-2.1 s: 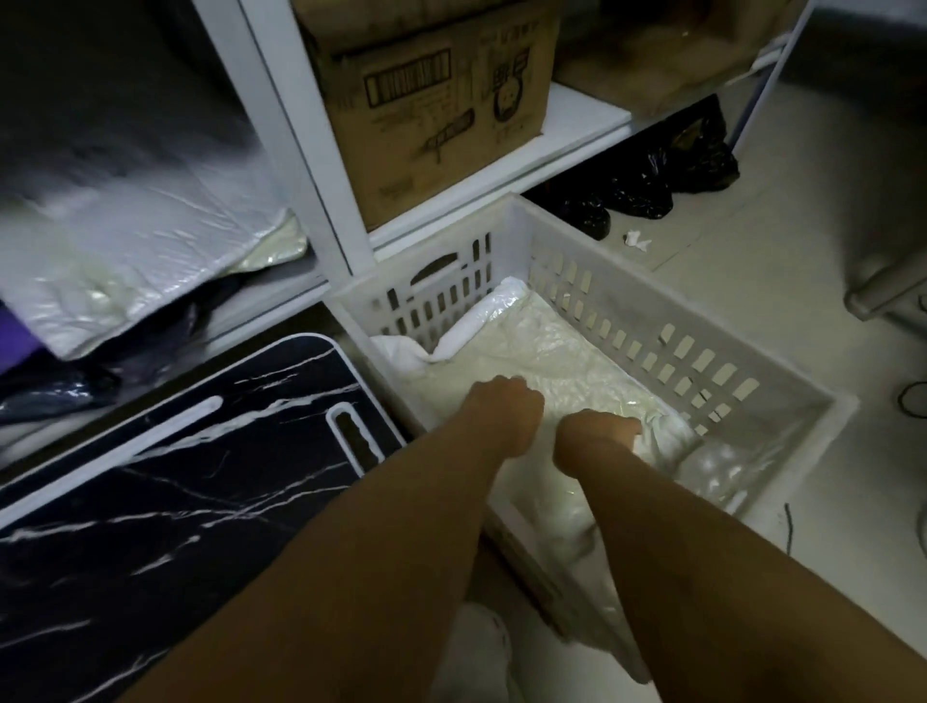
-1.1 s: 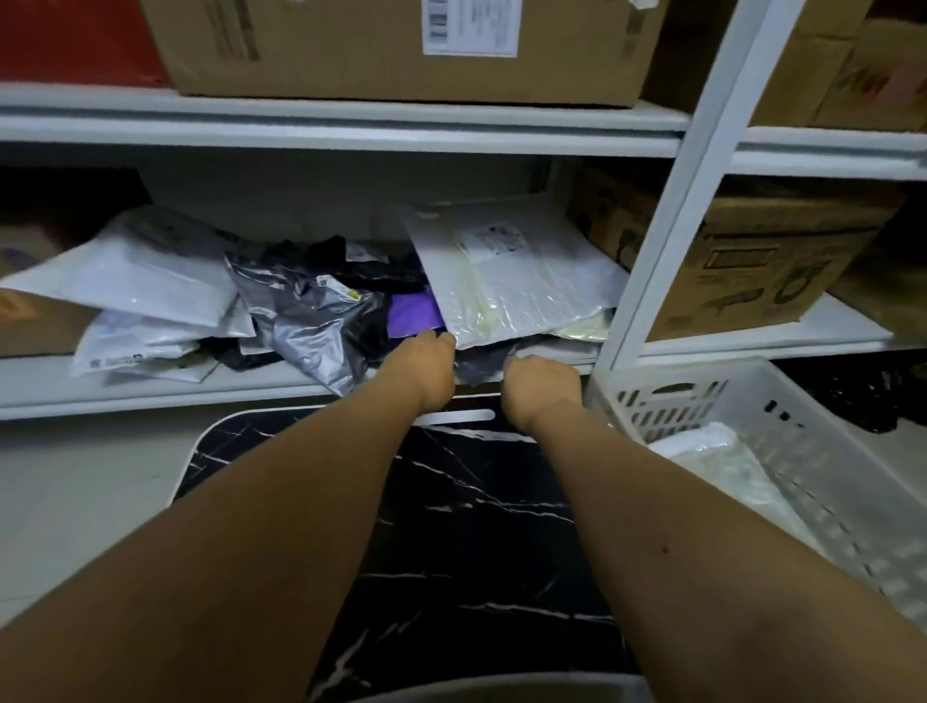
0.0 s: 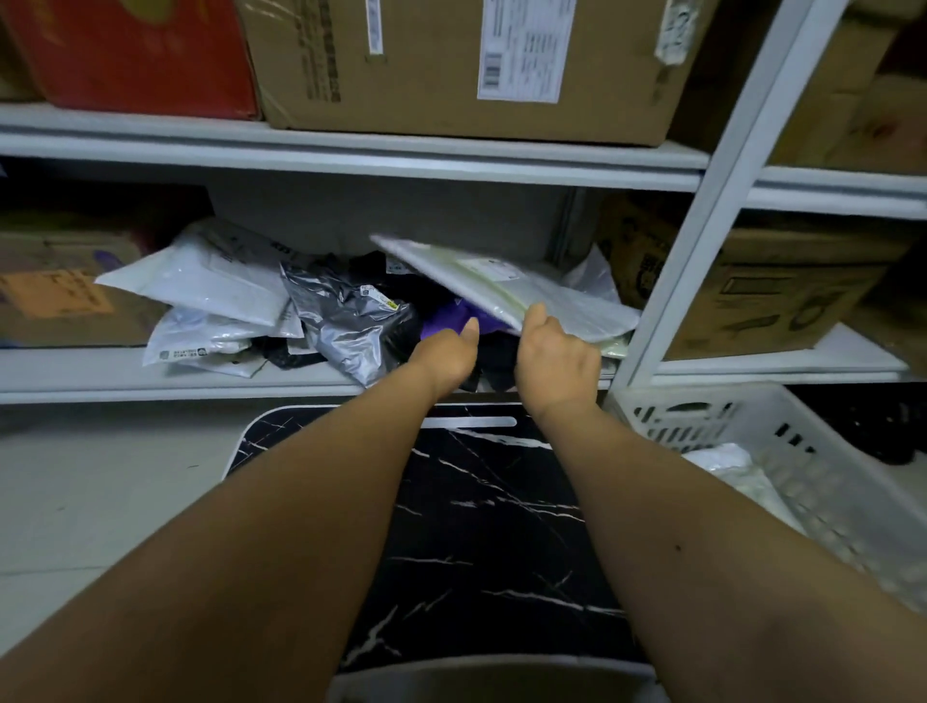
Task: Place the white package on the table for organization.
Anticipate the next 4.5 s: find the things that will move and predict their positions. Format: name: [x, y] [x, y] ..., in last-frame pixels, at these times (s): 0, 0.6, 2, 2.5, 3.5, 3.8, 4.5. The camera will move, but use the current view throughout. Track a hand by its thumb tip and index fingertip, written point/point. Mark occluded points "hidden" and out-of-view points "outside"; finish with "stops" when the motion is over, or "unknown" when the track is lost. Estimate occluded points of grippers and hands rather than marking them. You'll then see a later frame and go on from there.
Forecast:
white padded mailer: [507, 287] [521, 429] [441, 519] stops
left hand: [472, 317]/[460, 350] [392, 470]/[417, 461] [400, 575]/[389, 527] [424, 509]/[407, 478] [440, 467]/[430, 436] [430, 468]/[394, 433] [445, 569]/[398, 493]
right hand: [544, 358]/[541, 343] [407, 520]/[425, 486] [408, 590]/[417, 535] [429, 522]/[453, 472] [443, 466]/[453, 440] [449, 458]/[481, 439] [451, 533]/[475, 490]

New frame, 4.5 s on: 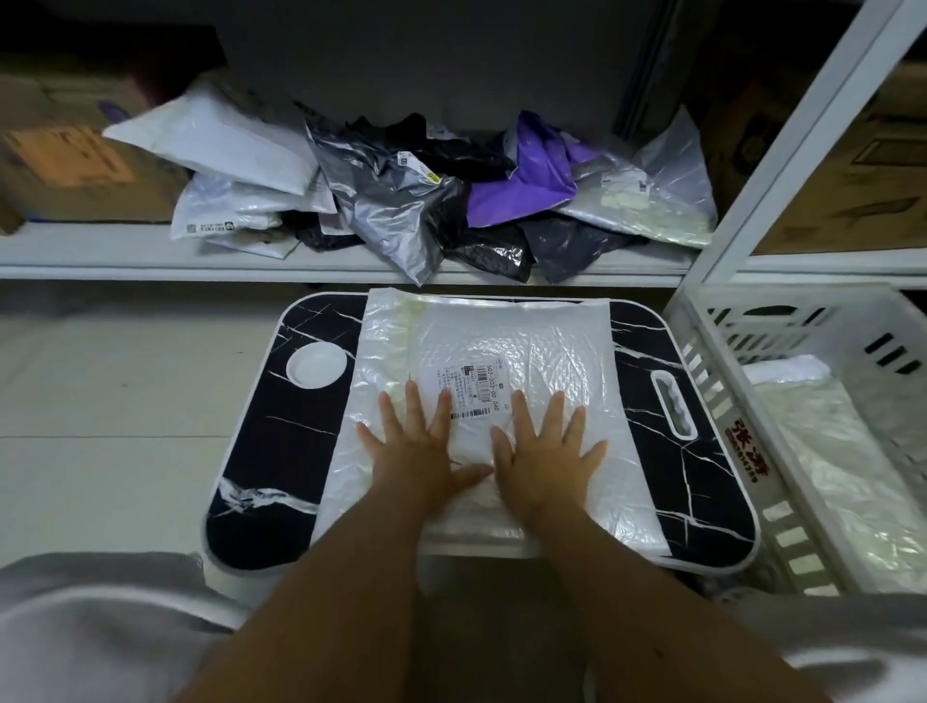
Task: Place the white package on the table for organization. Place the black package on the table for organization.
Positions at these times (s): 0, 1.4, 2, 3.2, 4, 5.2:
black plastic package: [442, 149] [442, 149] [431, 146] [433, 239] [512, 390] [512, 410]
left hand: [490, 460]/[442, 383] [436, 277]/[442, 257] [405, 209]/[407, 200] [437, 305]/[383, 249] [422, 353]/[408, 321] [492, 393]/[491, 372]
right hand: [498, 426]/[524, 385] [520, 237]/[524, 219] [470, 193]/[460, 157] [507, 178]/[494, 129] [584, 351]/[603, 332] [527, 386]/[527, 367]

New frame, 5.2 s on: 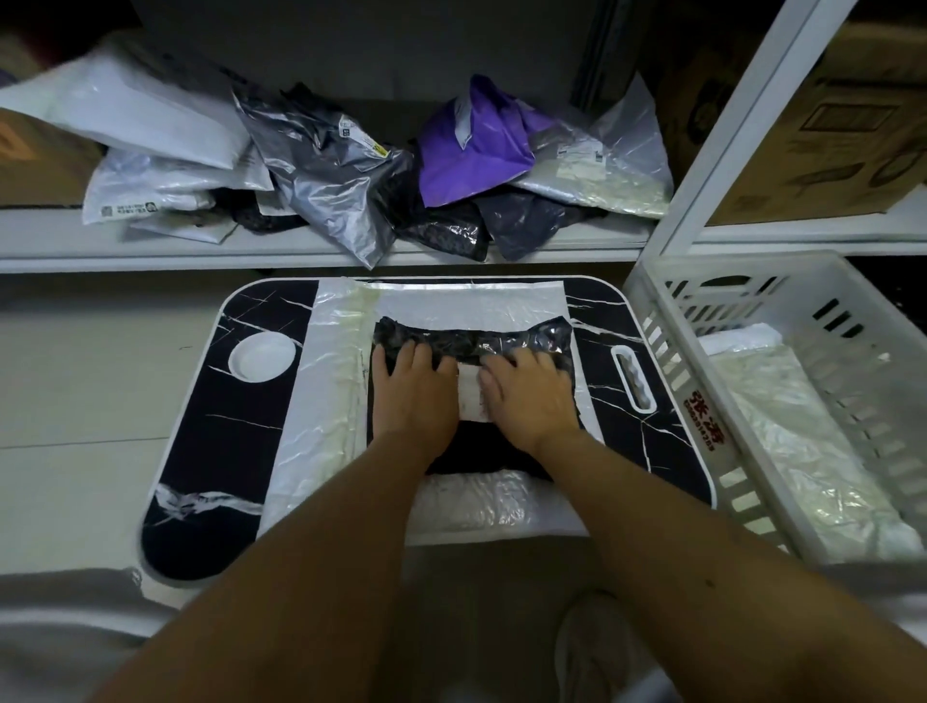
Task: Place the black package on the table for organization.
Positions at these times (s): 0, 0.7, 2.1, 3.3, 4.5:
white padded mailer: [340, 399] [340, 399] [340, 399] [340, 399] [451, 510]
black plastic package: [471, 394] [467, 402] [453, 402] [453, 402] [460, 412]
left hand: [449, 378]/[448, 356] [432, 384]/[395, 346] [467, 422]/[455, 371] [440, 376]/[407, 337] [376, 414]/[288, 426]
right hand: [485, 369]/[485, 349] [508, 374]/[527, 345] [469, 426]/[475, 373] [452, 375]/[457, 340] [523, 422]/[562, 423]

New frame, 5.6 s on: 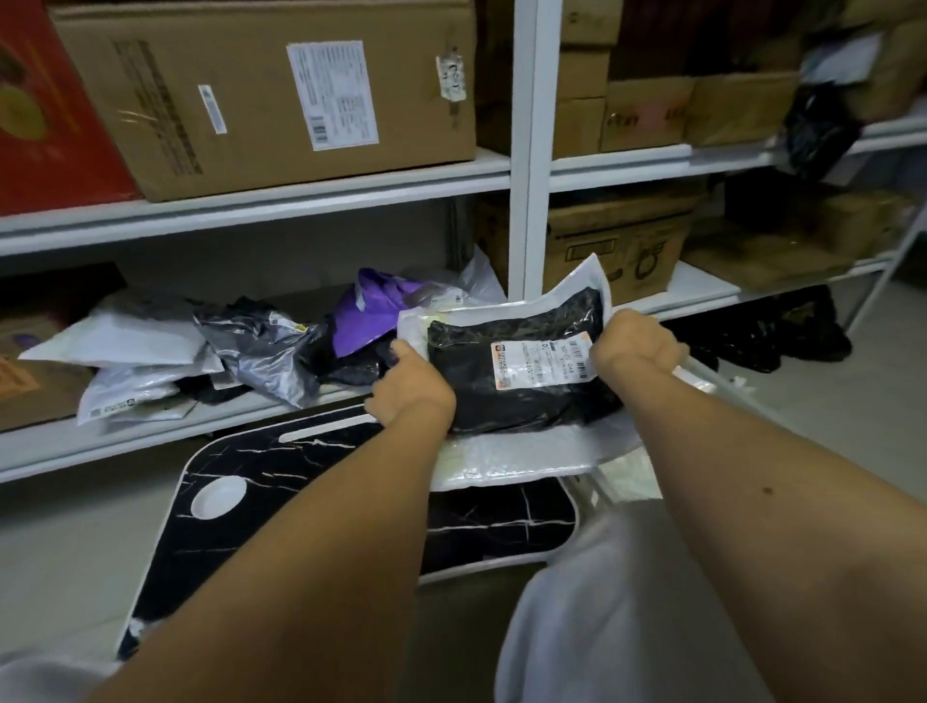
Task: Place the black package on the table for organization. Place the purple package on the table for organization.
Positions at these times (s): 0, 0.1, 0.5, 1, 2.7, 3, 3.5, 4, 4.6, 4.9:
white padded mailer: [521, 442] [546, 438] [633, 454] [655, 503] [621, 411] [636, 400] stops
black plastic package: [519, 370] [547, 362] [632, 378] [633, 425] [627, 458] [628, 441] stops
purple plastic package: [372, 309] [372, 309] [372, 309] [372, 309] [372, 309] [372, 309] [372, 309] [372, 309] [365, 301] [363, 292]
left hand: [432, 377]/[401, 353] [462, 372]/[450, 344] [566, 385]/[560, 376] [602, 435]/[594, 430] [601, 471]/[585, 449] [595, 402]/[590, 386] [471, 365]/[467, 346] [347, 366]/[338, 351] [332, 375]/[326, 357] [326, 372]/[316, 349]
right hand: [607, 350]/[614, 335] [639, 340]/[641, 332] [703, 366]/[714, 355] [690, 410]/[688, 403] [607, 444]/[634, 431] [614, 396]/[628, 402] [498, 344]/[508, 348] [392, 323]/[391, 311] [385, 311]/[378, 308] [377, 291]/[374, 282]

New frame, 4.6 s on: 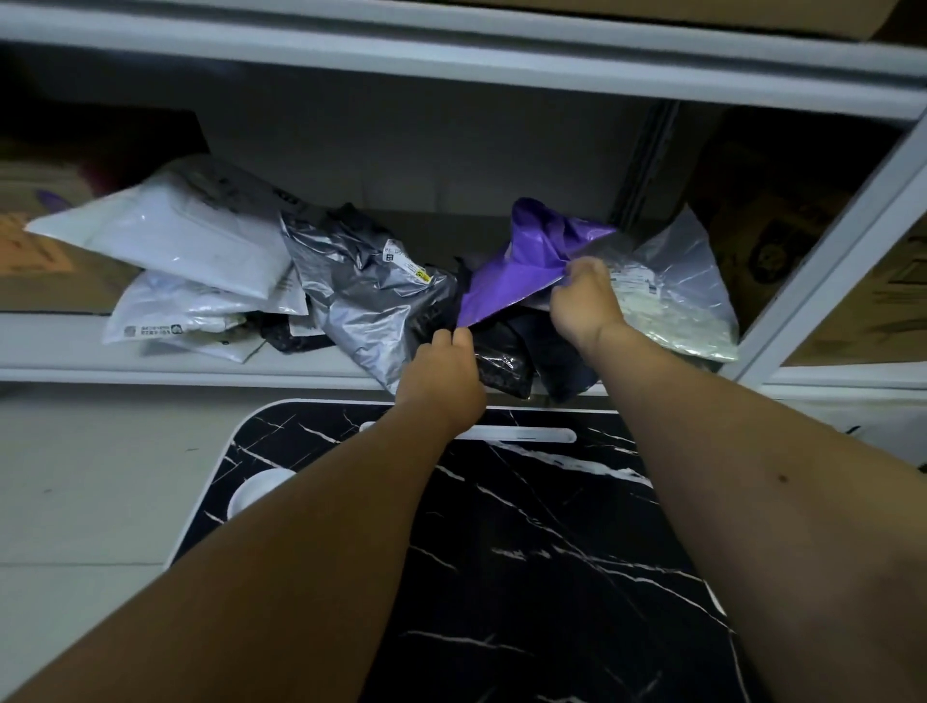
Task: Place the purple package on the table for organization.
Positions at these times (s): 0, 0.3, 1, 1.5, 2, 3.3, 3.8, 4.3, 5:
purple plastic package: [529, 261] [547, 253] [588, 462] [511, 661] [473, 563] [494, 553] [483, 592] stops
left hand: [466, 373]/[461, 339] [472, 381]/[462, 335] [505, 633]/[451, 497] [373, 698]/[344, 624] [413, 608]/[396, 596] [344, 614]/[375, 609] [343, 596]/[294, 552] [498, 626]/[465, 551] [487, 554]/[466, 496]
right hand: [570, 292]/[558, 282] [592, 264]/[583, 244] [595, 589]/[602, 531] outside [504, 602]/[551, 618] [677, 636]/[664, 608] [654, 609]/[683, 581] [509, 633]/[521, 558] [510, 553]/[524, 510]

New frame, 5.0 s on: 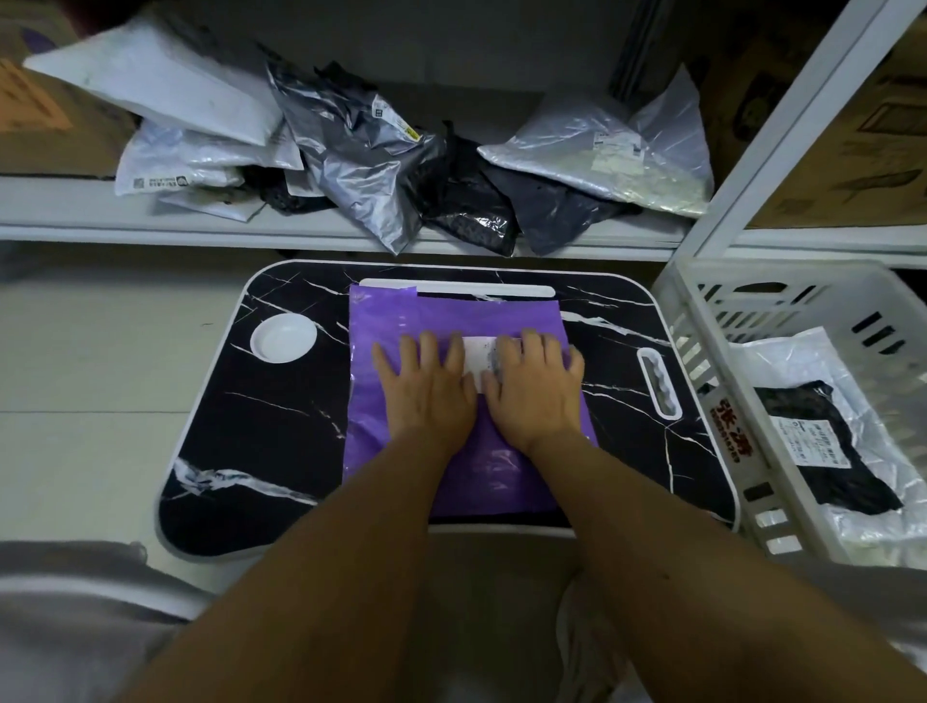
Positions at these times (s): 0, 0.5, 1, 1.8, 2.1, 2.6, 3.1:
left hand: [469, 366]/[453, 326] [473, 368]/[466, 332] [470, 366]/[446, 327] [456, 390]/[425, 351] [478, 435]/[452, 390] [478, 438]/[440, 391] [458, 377]/[449, 331]
right hand: [489, 367]/[502, 339] [480, 372]/[482, 333] [478, 369]/[485, 333] [482, 371]/[500, 337] [487, 423]/[506, 380] [494, 425]/[513, 387] [463, 383]/[485, 333]

